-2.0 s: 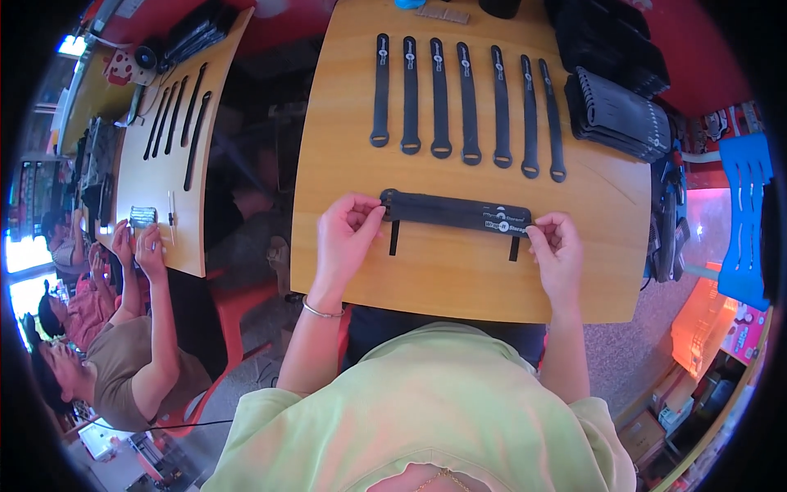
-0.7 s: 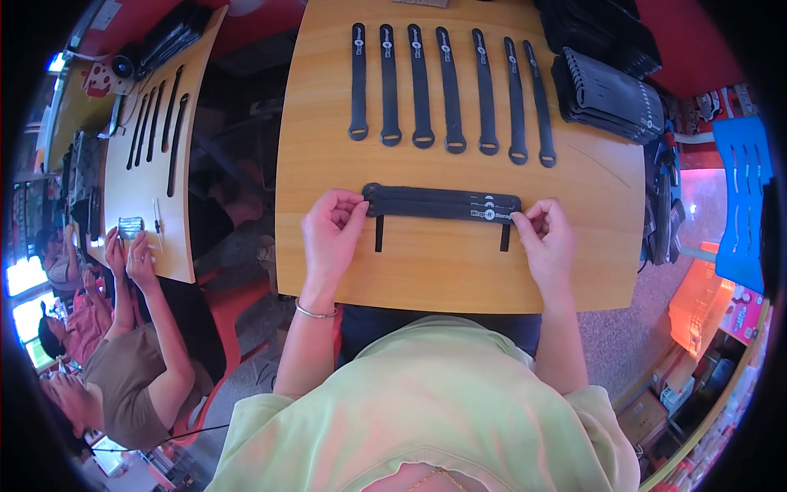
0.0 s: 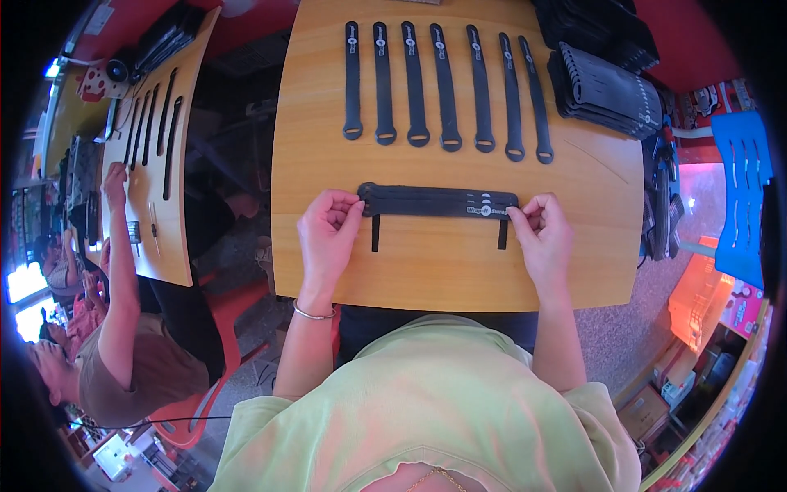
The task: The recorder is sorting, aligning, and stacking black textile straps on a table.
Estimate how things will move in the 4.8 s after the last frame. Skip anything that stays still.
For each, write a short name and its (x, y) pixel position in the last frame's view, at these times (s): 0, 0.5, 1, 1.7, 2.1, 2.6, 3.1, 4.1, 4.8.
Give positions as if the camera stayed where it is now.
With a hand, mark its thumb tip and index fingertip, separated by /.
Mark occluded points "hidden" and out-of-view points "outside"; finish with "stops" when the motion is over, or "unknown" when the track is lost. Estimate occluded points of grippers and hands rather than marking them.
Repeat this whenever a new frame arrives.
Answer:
black strap with white logo: (353, 81) (353, 81) (353, 81) (349, 77) (267, 133) (426, 244) (461, 244) (435, 216) (436, 214)
left hand: (362, 202)/(359, 200) (362, 202)/(359, 200) (363, 203)/(358, 201) (348, 112)/(308, 93) (277, 149)/(263, 147) (375, 246)/(379, 237) (388, 253)/(406, 237) (360, 206)/(358, 201) (363, 206)/(361, 203)
right hand: (515, 207)/(531, 210) (514, 206)/(530, 208) (517, 205)/(534, 199) (523, 204)/(537, 194) (525, 203)/(536, 194) (502, 233)/(506, 173) (526, 238)/(528, 226) (519, 217)/(524, 210) (518, 214)/(532, 210)

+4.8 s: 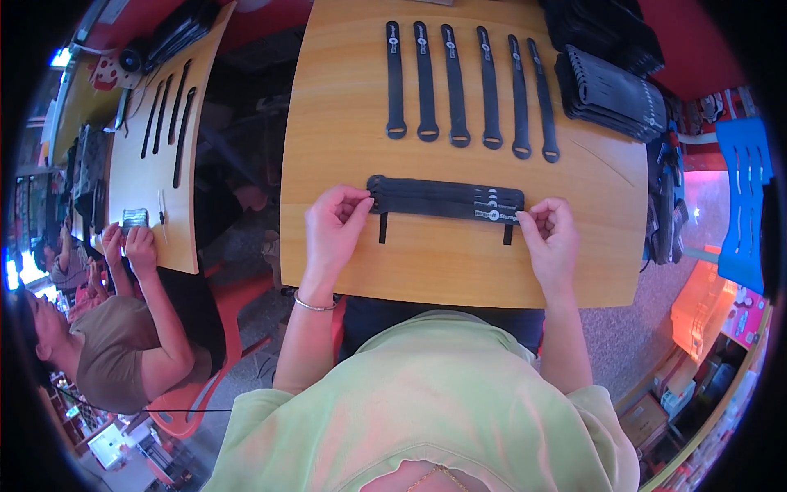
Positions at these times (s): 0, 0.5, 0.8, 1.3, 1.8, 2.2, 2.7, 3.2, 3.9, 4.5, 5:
black strap with white logo: (395, 80) (395, 80) (395, 80) (395, 80) (395, 80) (395, 80) (395, 80) (395, 80) (282, 109) (457, 245) (448, 233)
left hand: (372, 198)/(370, 196) (370, 199)/(367, 195) (370, 199)/(367, 196) (371, 199)/(368, 195) (370, 199)/(367, 194) (370, 198)/(368, 195) (369, 199)/(365, 194) (398, 111)/(364, 84) (273, 149)/(263, 140) (407, 263)/(408, 249) (380, 233)/(383, 220)
right hand: (523, 211)/(537, 208) (520, 210)/(535, 207) (521, 209)/(536, 207) (520, 209)/(535, 206) (519, 206)/(534, 205) (518, 206)/(534, 205) (523, 208)/(538, 197) (530, 203)/(542, 191) (527, 205)/(537, 193) (538, 233)/(540, 212) (527, 232)/(519, 220)

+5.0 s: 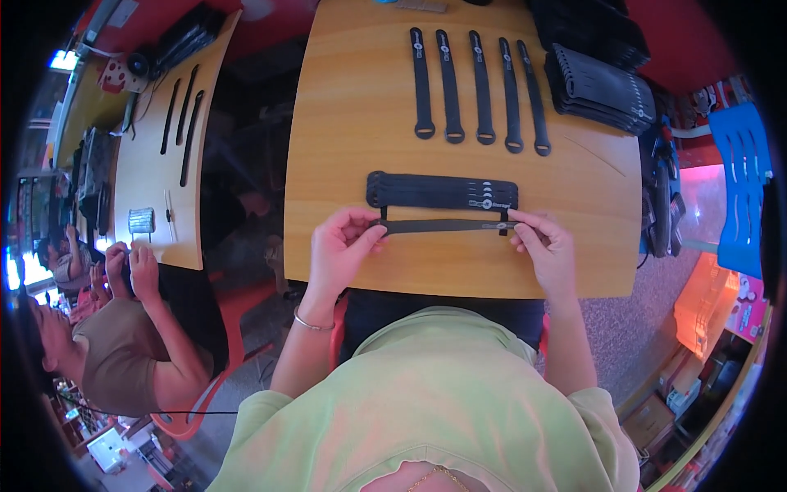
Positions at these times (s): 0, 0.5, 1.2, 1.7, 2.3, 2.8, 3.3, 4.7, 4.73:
black strap with white logo: (445, 225) (443, 211) stops
black strap with white logo: (422, 82) (422, 82) (422, 82) (422, 82) (422, 82) (422, 82) (422, 82) (318, 101) (308, 108)
left hand: (380, 226)/(383, 214) (369, 206)/(373, 195) (370, 201)/(368, 197) (371, 201)/(368, 197) (371, 201)/(368, 197) (371, 201)/(368, 197) (371, 201)/(368, 197) (331, 133)/(284, 115) (325, 137)/(284, 122)
right hand: (522, 223)/(514, 211) (520, 214)/(518, 203) (517, 209)/(527, 205) (515, 209)/(526, 203) (513, 210)/(525, 208) (512, 209)/(525, 208) (511, 208)/(524, 208) (525, 208)/(537, 191) (525, 207)/(537, 190)

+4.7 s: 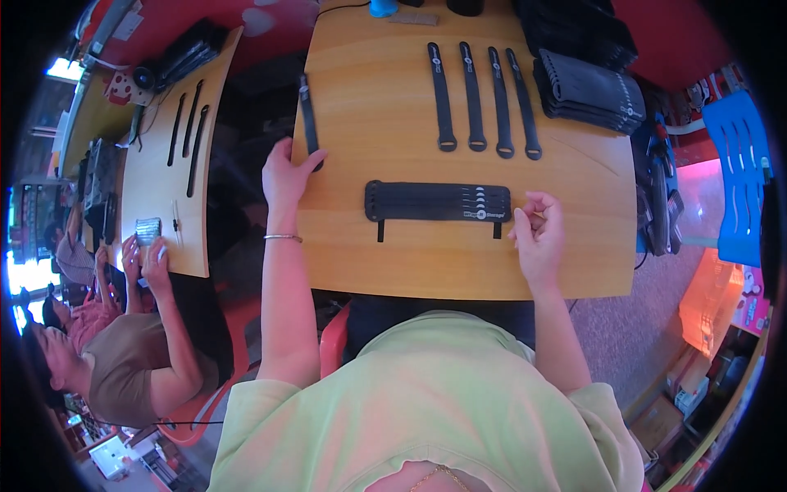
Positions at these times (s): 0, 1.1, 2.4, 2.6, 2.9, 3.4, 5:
black strap with white logo: (309, 121) (454, 231) (438, 218) stops
left hand: (326, 149)/(287, 135) (396, 235)/(402, 225) (373, 212)/(370, 210) stops
right hand: (519, 211)/(530, 193) (523, 229)/(529, 219) (514, 218)/(522, 212) (513, 218)/(522, 212) unknown

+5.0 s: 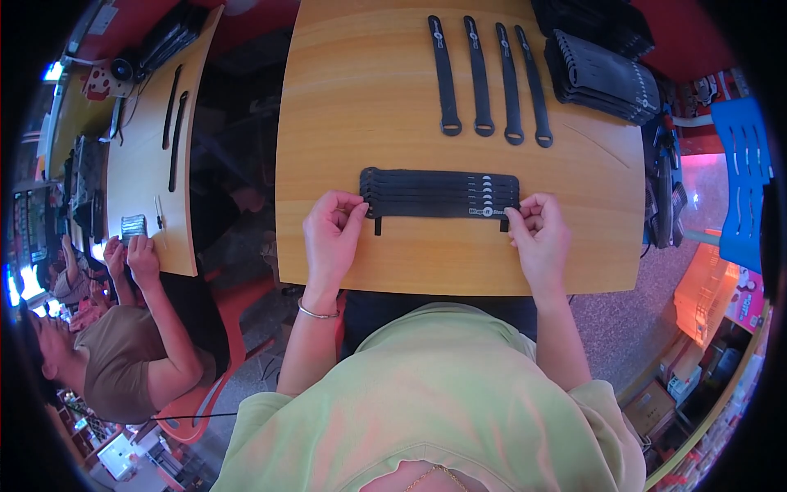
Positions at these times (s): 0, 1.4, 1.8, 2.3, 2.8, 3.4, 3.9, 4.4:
black strap with white logo: (444, 75) (344, 85) (275, 149) (457, 180) (458, 255) (441, 224) (437, 219) (436, 217)
left hand: (365, 204)/(362, 200) (370, 120)/(335, 92) (287, 155)/(275, 154) (392, 211)/(390, 204) (402, 257)/(409, 249) (370, 224)/(373, 212) (366, 208)/(365, 203) (367, 208)/(364, 205)
right hand: (513, 208)/(526, 203) (522, 207)/(528, 201) (523, 207)/(528, 201) (467, 216)/(467, 159) (509, 259)/(506, 214) (524, 221)/(522, 212) (517, 220)/(525, 215) (515, 217)/(525, 213)

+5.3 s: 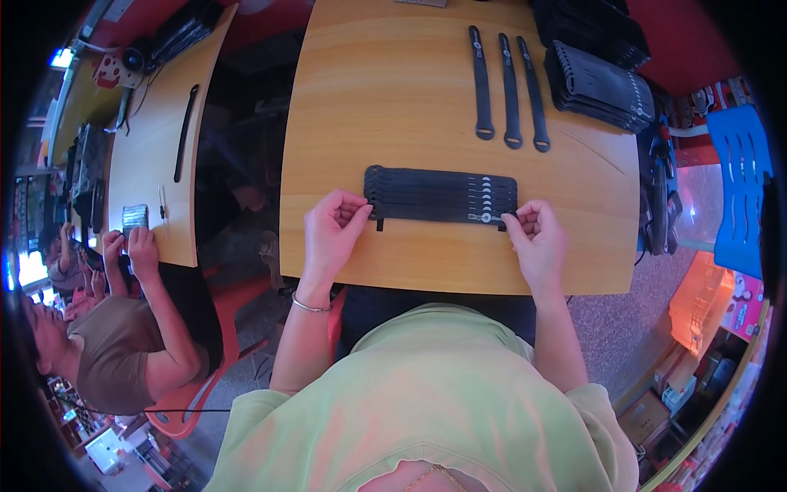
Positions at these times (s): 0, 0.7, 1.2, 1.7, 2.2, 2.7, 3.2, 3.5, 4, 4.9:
black strap with white logo: (481, 82) (481, 82) (481, 82) (481, 82) (431, 93) (537, 130) (539, 252) (462, 244) (441, 224) (437, 220)
left hand: (370, 205)/(366, 203) (371, 205)/(366, 203) (371, 205)/(366, 204) (372, 207)/(370, 195) (413, 303)/(382, 252) outside (443, 263)/(440, 235) (391, 248)/(403, 239) (371, 217)/(369, 212) (371, 211)/(367, 207)
right hand: (509, 214)/(522, 213) (508, 214)/(524, 210) (509, 214)/(520, 214) (532, 179)/(533, 172) (459, 113)/(470, 86) (488, 164)/(486, 152) (481, 256)/(477, 244) (526, 240)/(528, 231) (521, 226)/(523, 216) (515, 222)/(522, 215)

